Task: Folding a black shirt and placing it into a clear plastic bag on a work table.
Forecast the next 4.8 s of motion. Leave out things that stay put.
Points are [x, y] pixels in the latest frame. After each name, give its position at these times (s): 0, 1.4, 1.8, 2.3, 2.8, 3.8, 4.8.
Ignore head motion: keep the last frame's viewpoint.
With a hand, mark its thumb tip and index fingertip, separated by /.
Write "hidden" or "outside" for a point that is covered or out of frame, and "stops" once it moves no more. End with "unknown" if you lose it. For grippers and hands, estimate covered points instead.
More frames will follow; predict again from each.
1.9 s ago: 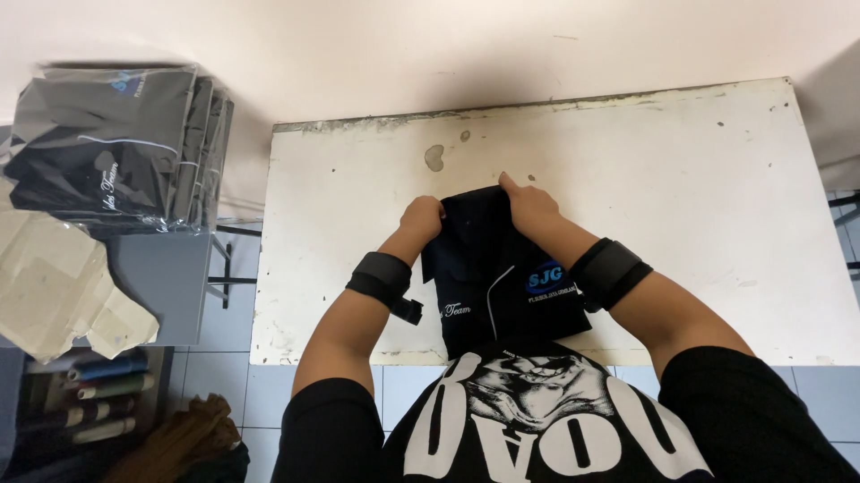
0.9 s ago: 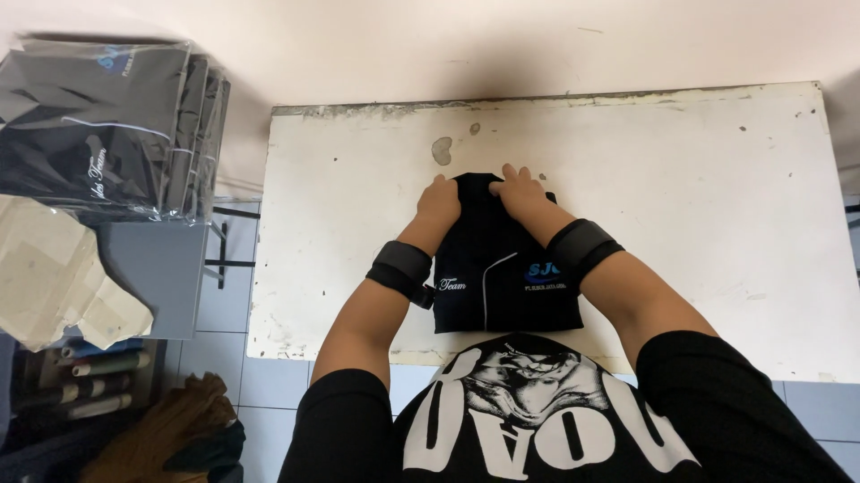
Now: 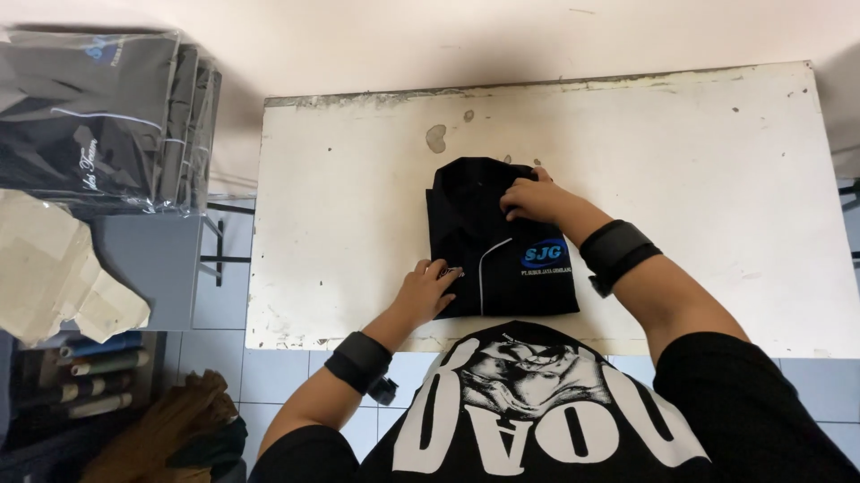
black collared shirt with blue logo: [499, 244] [493, 256] [490, 260] [490, 261] [489, 258] [488, 250] [491, 250]
left hand: [451, 296]/[458, 269] [437, 253]/[427, 247] [433, 231]/[418, 219] [458, 232]/[453, 227] [477, 231]/[466, 230] stops
right hand: [513, 222]/[507, 214] [559, 236]/[554, 221] [538, 206]/[548, 198] [513, 229]/[511, 238] [487, 230]/[486, 226] [480, 226]/[486, 227] [480, 229]/[484, 229]

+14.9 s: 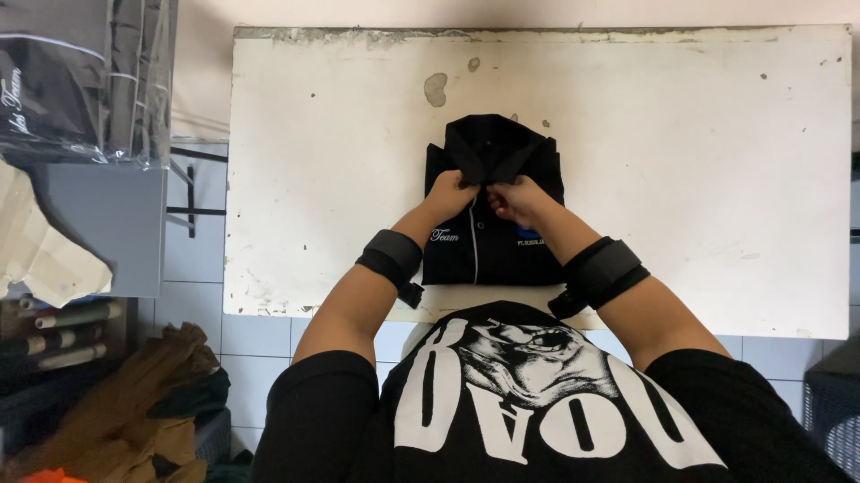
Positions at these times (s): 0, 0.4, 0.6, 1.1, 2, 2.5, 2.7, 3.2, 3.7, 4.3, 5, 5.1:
black collared shirt with blue logo: [493, 207] [494, 206] [493, 209] [495, 201] [499, 204] [496, 186] [495, 200] [473, 230] [434, 204] [421, 197] [405, 180] [402, 183]
left hand: [478, 188]/[475, 184] [476, 184]/[478, 186] [481, 185]/[476, 188] [483, 187]/[476, 184] [426, 134]/[413, 141] [438, 239]/[427, 241] [432, 248]/[426, 246] [405, 253]/[399, 234] [413, 255]/[403, 240] [343, 199]/[361, 173] [403, 238]/[398, 235] [391, 232]/[393, 232]
right hand: [489, 186]/[490, 190] [485, 190]/[488, 187] [487, 195]/[500, 192] [492, 188]/[503, 174] [553, 139]/[572, 142] [554, 231]/[578, 207] [550, 248]/[562, 211] [546, 208]/[551, 193] [505, 234]/[512, 218] [487, 230]/[495, 202] [470, 200]/[473, 197] [466, 199]/[468, 195]

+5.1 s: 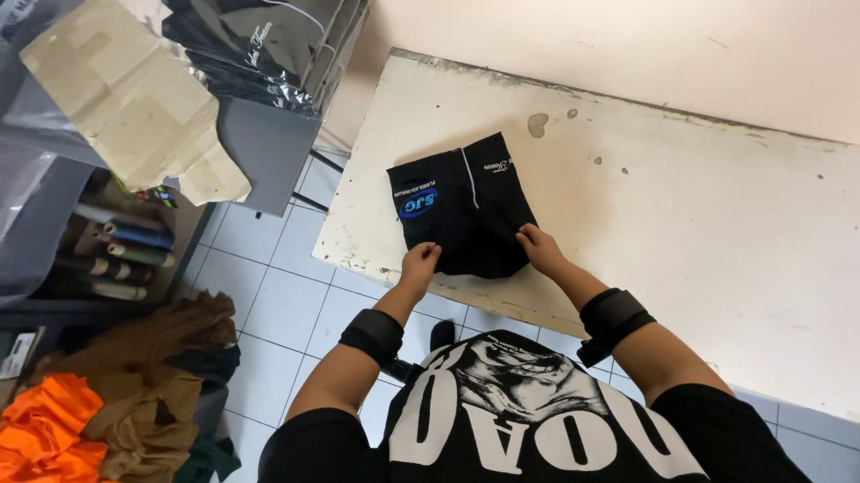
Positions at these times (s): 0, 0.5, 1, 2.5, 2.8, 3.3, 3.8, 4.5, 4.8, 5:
black collared shirt with blue logo: [462, 207] [451, 211] [455, 214] [456, 214] [466, 219] [472, 208] [523, 246] [526, 248] [531, 259] [522, 251]
left hand: [441, 247]/[441, 248] [434, 238]/[439, 241] [447, 250]/[444, 252] [455, 237]/[452, 198] [427, 256]/[411, 214] [473, 284]/[480, 254] [470, 234]/[448, 205] [460, 295]/[456, 290] stops
right hand: [517, 234]/[518, 233] [509, 222]/[507, 227] [475, 298]/[490, 255] [515, 233]/[513, 203] [533, 231]/[549, 202] [568, 268]/[577, 244] [557, 297]/[567, 305] [507, 222]/[504, 209] [475, 205]/[487, 199] [476, 207]/[482, 199]

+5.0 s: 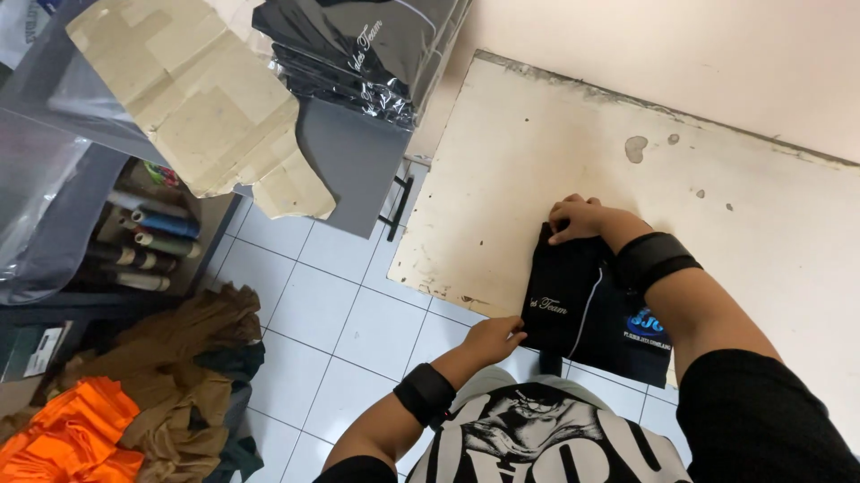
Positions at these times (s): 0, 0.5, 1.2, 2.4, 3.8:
black collared shirt with blue logo: [599, 299] [597, 285] [599, 272] [621, 298] [652, 311]
left hand: [524, 336]/[520, 330] [526, 322]/[518, 323] [509, 325]/[501, 310] [535, 205]/[529, 208] [705, 231]/[730, 220]
right hand: [550, 240]/[556, 232] [552, 215]/[548, 215] [615, 230]/[619, 207] [560, 358]/[541, 338] [670, 377]/[711, 355]

